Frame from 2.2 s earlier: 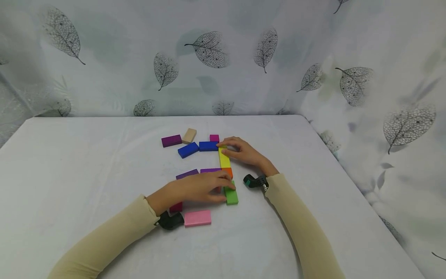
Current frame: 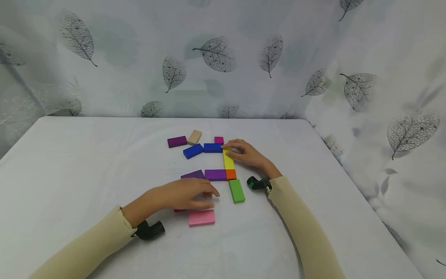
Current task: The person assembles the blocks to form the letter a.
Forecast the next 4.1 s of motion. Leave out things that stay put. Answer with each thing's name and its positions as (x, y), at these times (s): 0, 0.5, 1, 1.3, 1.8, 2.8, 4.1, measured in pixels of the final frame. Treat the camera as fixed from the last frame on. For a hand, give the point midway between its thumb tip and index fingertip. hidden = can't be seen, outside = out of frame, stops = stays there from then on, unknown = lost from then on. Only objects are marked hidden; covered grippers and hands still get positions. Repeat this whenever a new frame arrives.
left hand: (217, 204) (209, 216) (200, 221) (196, 220) (195, 220) (199, 191) (185, 149)

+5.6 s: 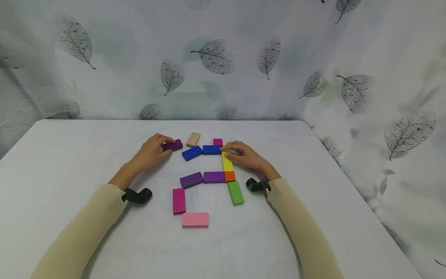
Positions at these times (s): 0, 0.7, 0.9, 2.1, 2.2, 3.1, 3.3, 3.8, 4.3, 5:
plum purple block: (173, 146) (173, 150) (174, 150) (193, 163) (195, 165) (210, 181) (212, 186) (218, 197) (222, 212) (222, 217)
left hand: (174, 147) (174, 152) (175, 153) (195, 166) (196, 168) (210, 184) (213, 189) (220, 200) (225, 213) (224, 220)

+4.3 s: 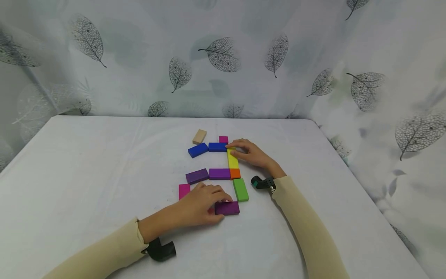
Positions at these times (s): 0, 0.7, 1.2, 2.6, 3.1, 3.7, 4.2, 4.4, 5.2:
left hand: (230, 210) (229, 216) (229, 207) (205, 154) (199, 143) (197, 137) stops

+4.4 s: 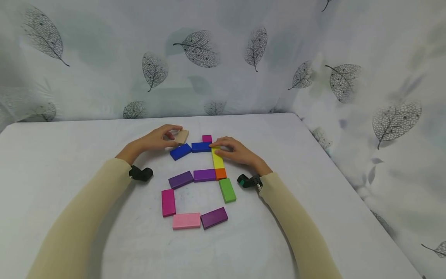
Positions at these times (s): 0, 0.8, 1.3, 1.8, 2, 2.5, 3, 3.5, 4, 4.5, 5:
natural wood block: (181, 137) (179, 138) (174, 139) (168, 138) (170, 139) (176, 142) (184, 147) (195, 156) (206, 166) (212, 174) (220, 189)
left hand: (181, 136) (179, 139) (174, 139) (167, 139) (170, 141) (176, 143) (185, 149) (195, 158) (205, 168) (213, 176) (221, 192)

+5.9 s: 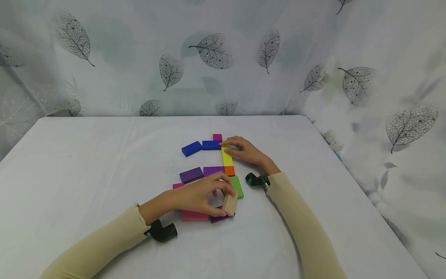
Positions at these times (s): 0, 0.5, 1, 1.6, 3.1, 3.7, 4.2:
natural wood block: (230, 203) (230, 207) (230, 208) (238, 211) (247, 212) stops
left hand: (232, 207) (230, 203) (233, 202) (234, 206) (242, 209) stops

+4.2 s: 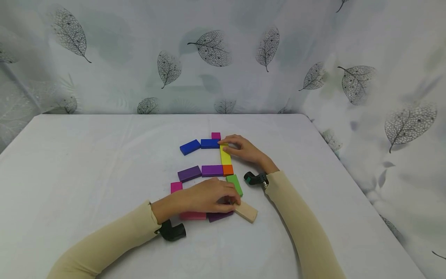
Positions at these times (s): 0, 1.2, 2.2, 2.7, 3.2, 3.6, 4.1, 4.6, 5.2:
left hand: (238, 206) (229, 213) (219, 213) (204, 213) (199, 220) (205, 210) (210, 184) (212, 160) (217, 138)

